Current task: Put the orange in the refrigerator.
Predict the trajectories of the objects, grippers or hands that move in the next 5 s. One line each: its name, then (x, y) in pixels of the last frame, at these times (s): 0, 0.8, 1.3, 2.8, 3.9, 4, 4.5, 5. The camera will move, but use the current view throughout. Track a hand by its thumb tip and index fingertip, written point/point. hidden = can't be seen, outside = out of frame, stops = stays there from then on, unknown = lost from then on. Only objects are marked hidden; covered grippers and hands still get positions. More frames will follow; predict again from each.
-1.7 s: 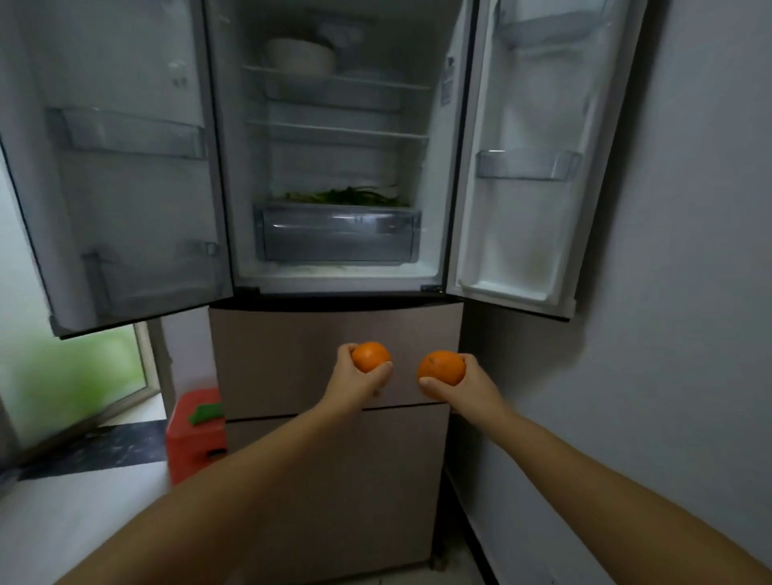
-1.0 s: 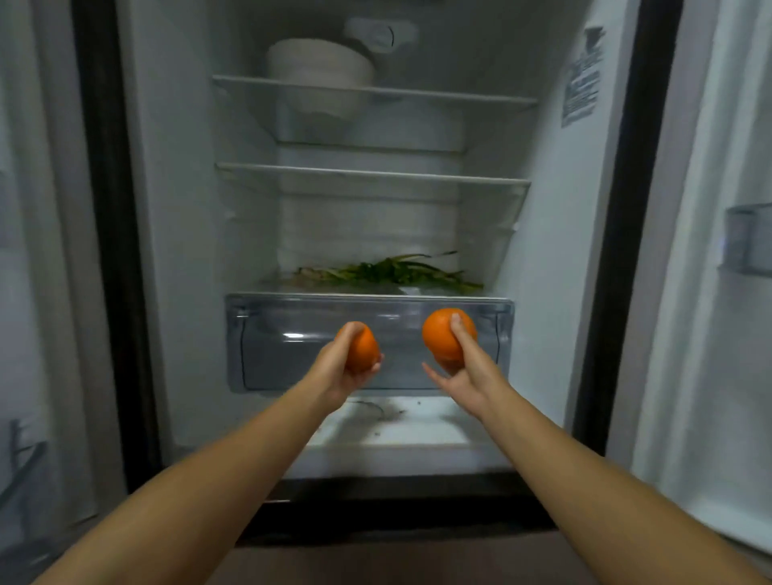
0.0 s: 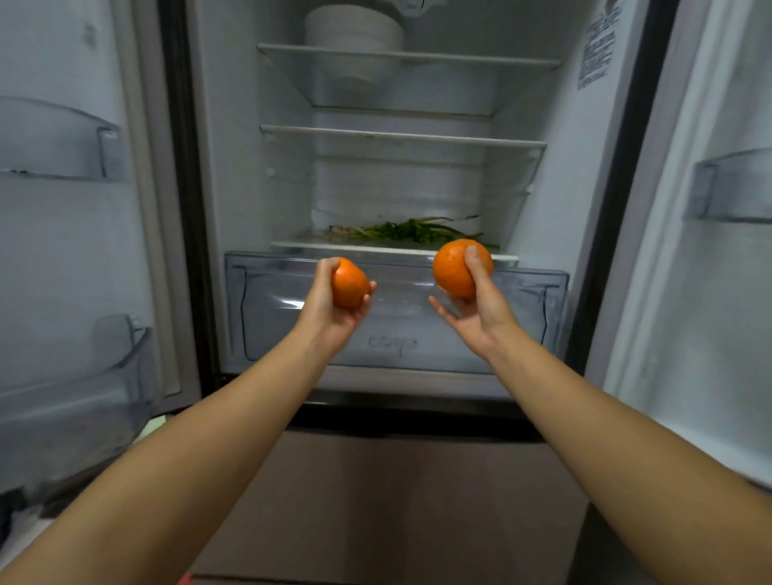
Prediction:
orange: (347, 283) (343, 271) (384, 303) hidden hidden hidden hidden hidden
orange: (462, 268) (463, 215) (432, 306) hidden hidden hidden hidden hidden
clear plastic fridge drawer: (396, 316) (391, 346) stops
left hand: (345, 259)/(351, 270) (375, 265)/(374, 274) (391, 312)/(391, 302) (241, 389)/(240, 391) unknown
right hand: (461, 252)/(462, 262) (463, 187)/(450, 197) (431, 312)/(418, 305) (302, 356)/(299, 351) unknown

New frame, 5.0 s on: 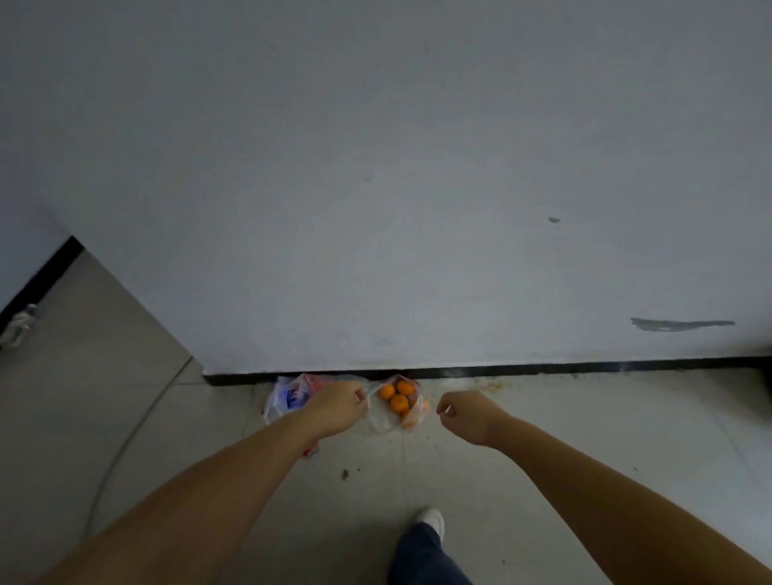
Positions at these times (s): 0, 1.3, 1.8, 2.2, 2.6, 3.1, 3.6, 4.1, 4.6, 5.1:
orange: (387, 392) (387, 386) (377, 386) (363, 356) (381, 346) outside hidden hidden hidden hidden
orange: (399, 404) (395, 402) (398, 390) (402, 368) (423, 387) outside hidden hidden hidden hidden
left hand: (365, 399)/(362, 410) (383, 394)/(392, 382) (377, 394)/(383, 376) (364, 367)/(368, 346) (377, 360)/(396, 337) outside unknown
right hand: (443, 411)/(439, 410) (393, 408)/(392, 394) (392, 397)/(395, 381) (394, 374)/(401, 356) (409, 389)/(431, 373) outside unknown

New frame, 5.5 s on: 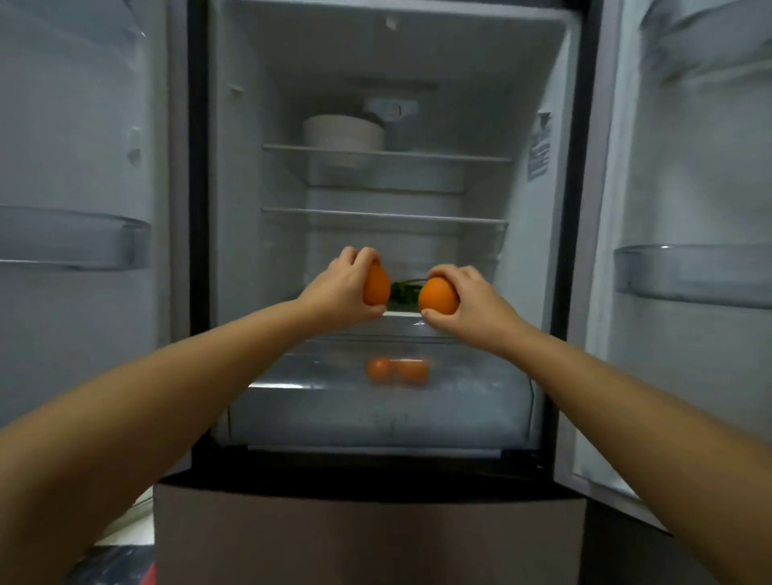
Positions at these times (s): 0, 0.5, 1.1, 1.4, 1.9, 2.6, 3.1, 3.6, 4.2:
orange: (375, 285) (326, 333) (312, 374) (313, 373) (313, 373) hidden hidden hidden hidden
orange: (439, 297) (363, 340) (346, 370) (348, 371) (348, 371) hidden hidden hidden hidden
left hand: (384, 306)/(377, 260) (335, 346)/(332, 338) (328, 377)/(328, 357) (323, 342)/(315, 332) (308, 316)/(303, 292) unknown
right hand: (418, 314)/(425, 274) (355, 350)/(345, 335) (342, 375)/(332, 352) (335, 340)/(331, 328) (339, 309)/(334, 306) unknown

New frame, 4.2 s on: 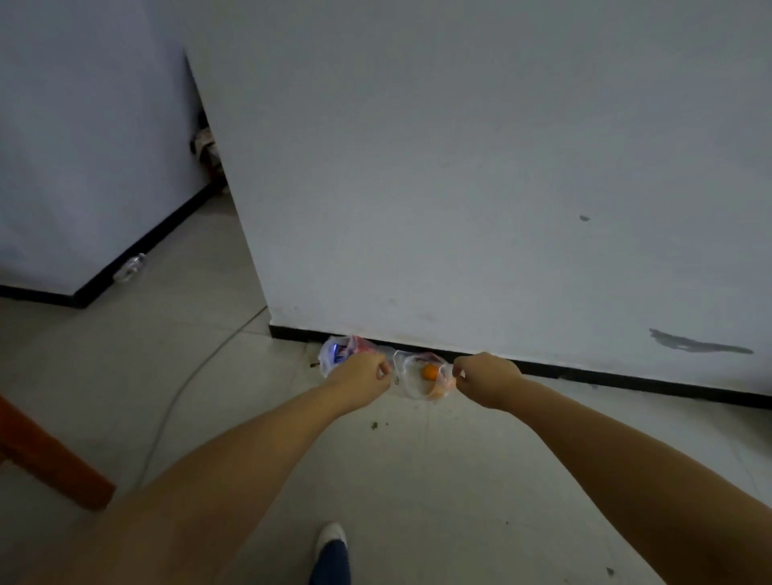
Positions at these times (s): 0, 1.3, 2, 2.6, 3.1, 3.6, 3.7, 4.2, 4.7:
orange: (431, 372) (428, 365) (430, 375) (426, 310) (484, 260) (574, 463) outside hidden hidden
orange: hidden (431, 374) (436, 380) (444, 313) (499, 278) (559, 556) outside hidden hidden
left hand: (384, 377)/(385, 379) (428, 362)/(432, 360) (426, 377)/(436, 370) (425, 312)/(433, 302) (475, 264)/(496, 254) (542, 467)/(611, 474) outside unknown
right hand: (458, 371)/(455, 370) (427, 362)/(426, 364) (431, 384)/(432, 376) (437, 314)/(446, 307) (487, 278)/(512, 275) (531, 519)/(593, 555) outside unknown

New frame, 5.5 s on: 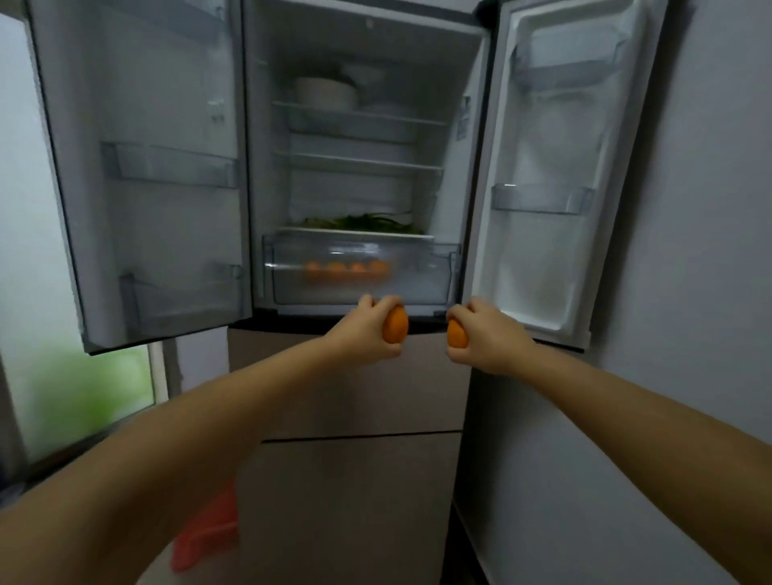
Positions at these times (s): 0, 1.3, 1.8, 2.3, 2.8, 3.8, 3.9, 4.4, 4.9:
orange: (394, 324) (359, 272) (354, 276) (355, 272) (355, 272) hidden hidden hidden hidden
orange: (457, 334) (375, 264) (375, 269) (377, 271) (377, 271) hidden hidden hidden hidden
left hand: (403, 345)/(401, 300) (358, 280)/(366, 266) (361, 280)/(367, 268) (361, 223)/(352, 223) (333, 217)/(330, 220) outside unknown
right hand: (442, 348)/(446, 315) (368, 281)/(367, 279) (368, 276)/(363, 273) (379, 231)/(380, 228) (369, 216)/(368, 219) outside outside unknown

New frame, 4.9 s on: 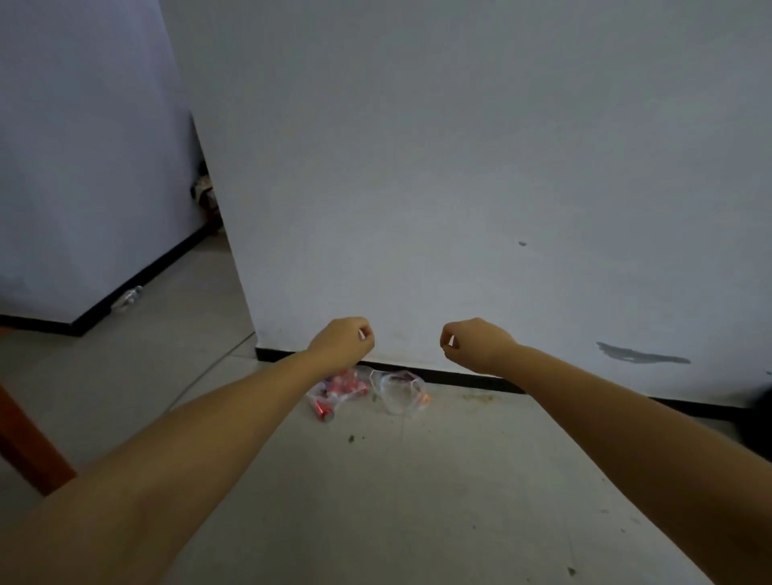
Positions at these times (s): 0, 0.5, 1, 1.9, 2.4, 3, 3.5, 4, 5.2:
orange: (422, 397) (422, 397) (422, 397) (424, 393) (420, 394) (411, 341) (410, 293) (451, 257) outside
left hand: (370, 338)/(370, 346) (376, 280)/(375, 286) (400, 308)/(397, 306) (425, 387)/(428, 389) (419, 397)/(426, 387) (416, 341)/(415, 334) (415, 294)/(414, 289) (454, 258)/(459, 254) outside
right hand: (445, 344)/(442, 344) (425, 287)/(424, 291) (441, 314)/(439, 317) (437, 400)/(432, 397) (436, 412)/(430, 399) (437, 346)/(431, 337) (444, 293)/(442, 289) (477, 285)/(485, 284) unknown

